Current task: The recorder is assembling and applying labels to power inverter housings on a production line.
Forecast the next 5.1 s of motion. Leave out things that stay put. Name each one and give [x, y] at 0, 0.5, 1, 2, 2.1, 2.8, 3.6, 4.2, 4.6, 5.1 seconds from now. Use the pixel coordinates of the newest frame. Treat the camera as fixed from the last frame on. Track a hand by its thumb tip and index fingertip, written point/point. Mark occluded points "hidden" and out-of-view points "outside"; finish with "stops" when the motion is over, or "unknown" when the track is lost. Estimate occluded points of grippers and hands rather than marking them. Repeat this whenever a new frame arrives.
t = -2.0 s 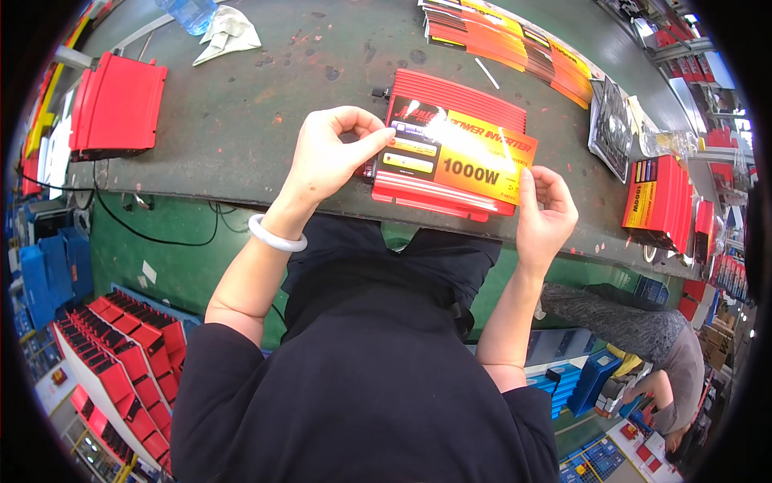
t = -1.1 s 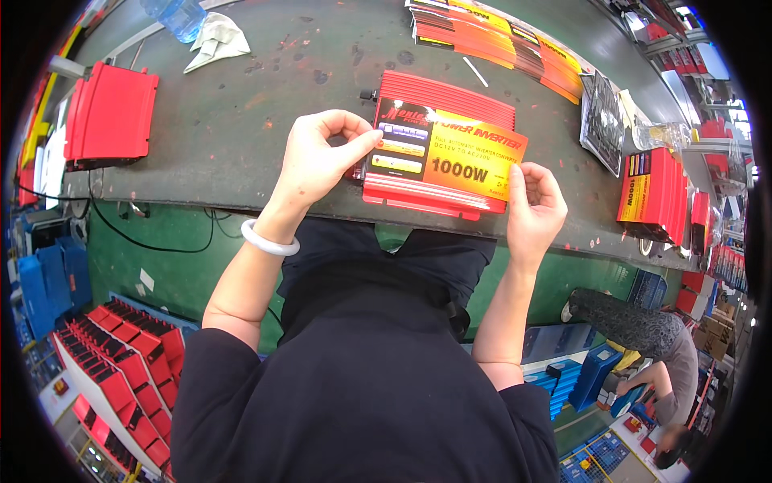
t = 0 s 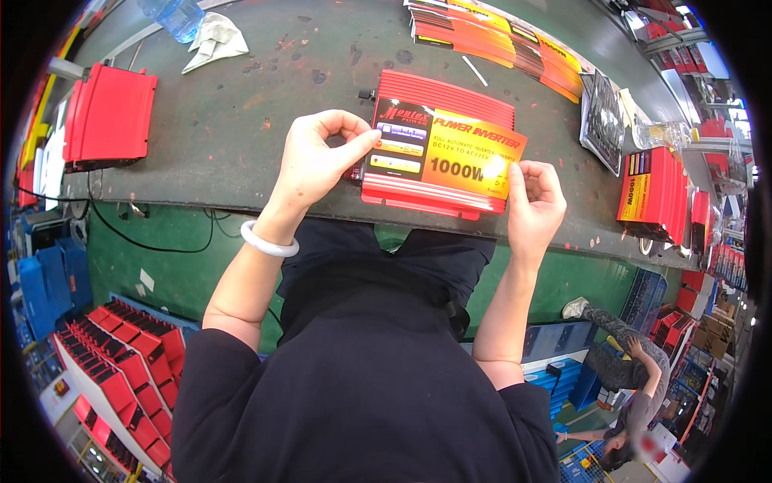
white wiping cloth: [217, 40] [217, 40] [217, 40] [217, 40] [217, 40] [217, 40] [217, 40] [223, 40] [193, 56] [375, 273]
left hand: [374, 135]/[368, 138] [374, 137]/[365, 139] [374, 139]/[364, 142] [369, 135]/[351, 120] [365, 135]/[346, 117] [384, 165]/[397, 110] [402, 185]/[402, 122] [211, 41]/[217, 28] [163, 53]/[170, 54] [357, 259]/[358, 252]
right hand: [511, 169]/[513, 172] [508, 168]/[510, 172] [508, 168]/[510, 172] [513, 171]/[522, 171] [517, 172]/[526, 171] [499, 192]/[539, 156] [442, 181]/[458, 123] [519, 174]/[537, 147] [562, 178]/[551, 163] [378, 277]/[389, 242]

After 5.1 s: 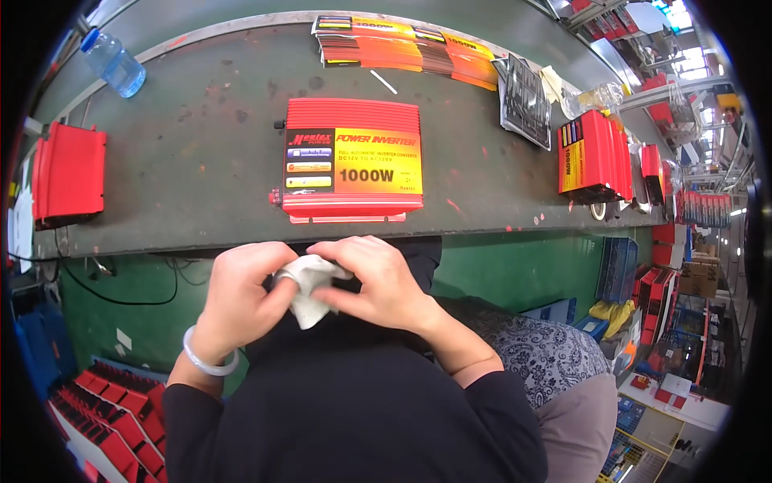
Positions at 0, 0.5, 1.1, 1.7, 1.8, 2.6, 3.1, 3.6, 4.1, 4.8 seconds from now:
white wiping cloth: [310, 286] [403, 291] [445, 232] [441, 205] [442, 204] [444, 196] [442, 191] [447, 189] [449, 198] [453, 200]
left hand: [292, 276]/[290, 269] [353, 303]/[360, 290] [277, 194]/[262, 138] [328, 213]/[308, 108] [327, 211]/[307, 106] [326, 205]/[305, 105] unknown
right hand: [316, 291]/[318, 255] [421, 279]/[406, 266] [455, 239]/[448, 224] [448, 212]/[440, 198] [445, 208]/[439, 196] [442, 202]/[443, 194] [451, 196]/[439, 192] [438, 197]/[435, 190] [433, 202]/[431, 201] [438, 203]/[439, 204]

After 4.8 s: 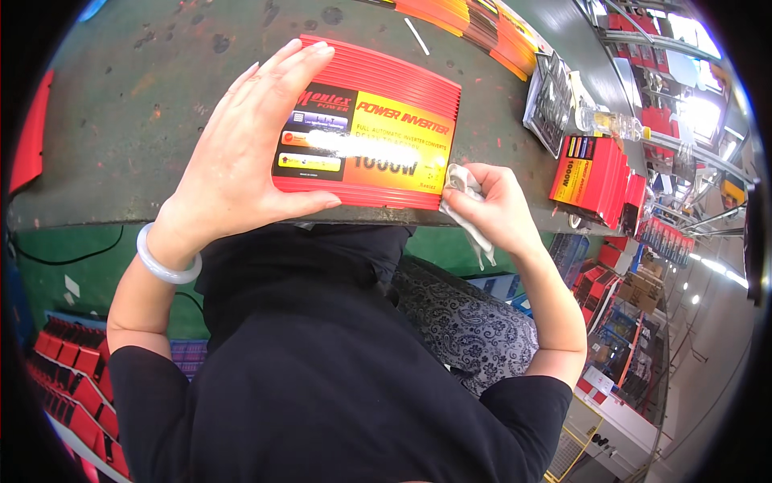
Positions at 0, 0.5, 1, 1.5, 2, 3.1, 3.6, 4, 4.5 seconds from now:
white wiping cloth: [464, 199] [466, 201] [467, 202] [466, 201] [464, 198] [467, 205] [451, 197] [404, 187] [118, 58]
right hand: [444, 195]/[443, 194] [447, 197]/[442, 194] [446, 194]/[444, 193] [449, 196]/[445, 195] [448, 195]/[447, 194] [451, 195]/[446, 192] [433, 205]/[435, 189] [396, 198]/[390, 174] [425, 38]/[436, 38]

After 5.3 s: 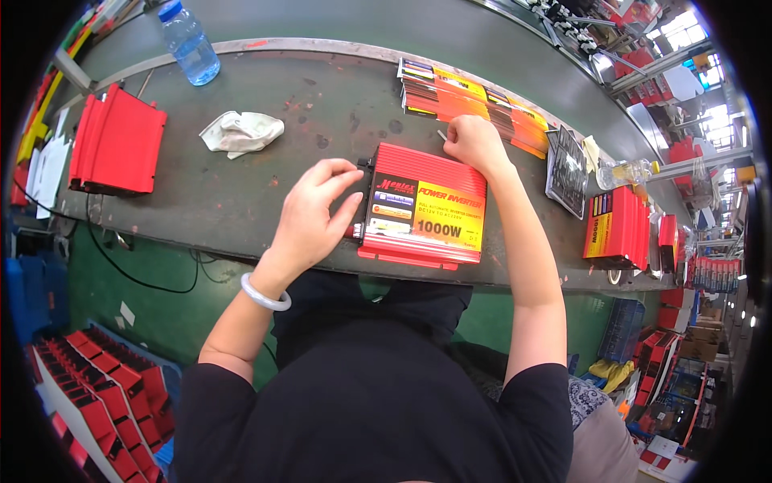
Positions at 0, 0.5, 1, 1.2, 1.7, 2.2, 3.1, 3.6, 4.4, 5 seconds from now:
thin white stick: [443, 136] [467, 133] [499, 180] [496, 175] [488, 215] hidden hidden hidden hidden hidden
left hand: [354, 197]/[356, 175] [353, 202]/[356, 183] [364, 218]/[364, 190] [361, 213]/[364, 189] [355, 227]/[356, 199] [376, 251]/[355, 189] stops
right hand: [451, 142]/[455, 142] [469, 130]/[468, 126] [505, 179]/[498, 173] [502, 175]/[496, 169] [491, 218]/[489, 203] [413, 245]/[413, 239] [400, 243]/[398, 238] [400, 247]/[400, 240] stops

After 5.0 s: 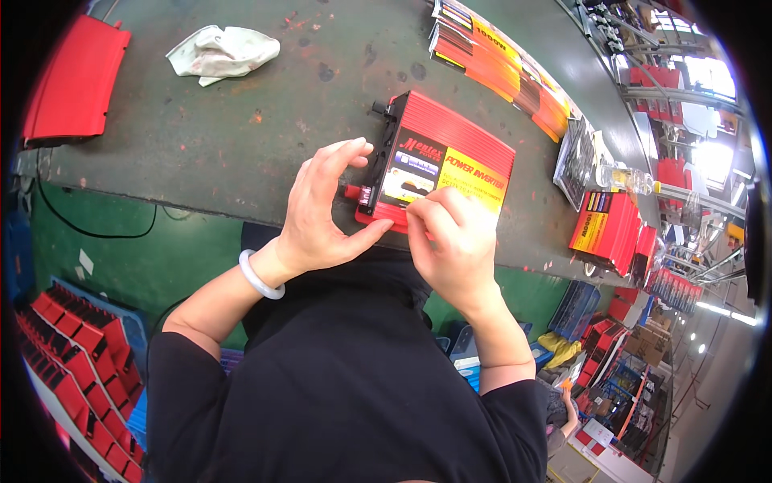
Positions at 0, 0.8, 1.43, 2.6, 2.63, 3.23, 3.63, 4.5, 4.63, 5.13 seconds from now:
red power inverter housing: [440, 169] [440, 169] [440, 169] [440, 169] [440, 169] [440, 169] [440, 169] [441, 177] [436, 168] [419, 162]
yellow and black 1000W label: [443, 179] [443, 179] [443, 179] [443, 179] [443, 179] [443, 179] [443, 179] [444, 183] [440, 170] [426, 171]
thin white stick: hidden hidden [534, 210] [503, 243] [503, 244] [502, 234] hidden hidden hidden hidden
left hand: [383, 218]/[364, 142] [381, 220]/[362, 143] [376, 220]/[360, 142] [361, 217]/[349, 141] [362, 217]/[350, 143] [407, 248]/[434, 186] [404, 233]/[449, 168] [401, 194]/[442, 96] [397, 189]/[419, 86] [375, 206]/[359, 128]
right hand: [412, 220]/[415, 213] [414, 226]/[412, 214] [519, 225]/[534, 200] [506, 244]/[512, 236] [503, 245]/[510, 238] [505, 238]/[506, 229] [496, 234]/[497, 227] [468, 259]/[473, 255] [475, 231]/[480, 228] [491, 156]/[487, 151]

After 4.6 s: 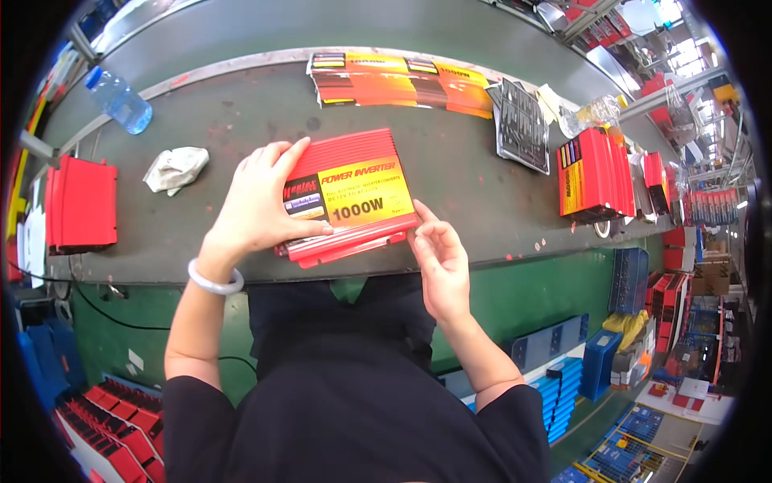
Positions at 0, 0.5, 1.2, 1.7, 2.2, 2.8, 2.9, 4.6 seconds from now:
red power inverter housing: [344, 197] [326, 198] [339, 202] [334, 201] [336, 204] [338, 204] hidden hidden
left hand: [323, 227]/[304, 139] [304, 247]/[267, 191] [323, 278]/[289, 199] [327, 232]/[295, 152] [326, 220]/[295, 148] [325, 222]/[293, 146] unknown
right hand: [416, 239]/[417, 234] [402, 164]/[399, 161] [406, 146]/[406, 140] [399, 144]/[399, 138] [394, 145]/[392, 140] stops

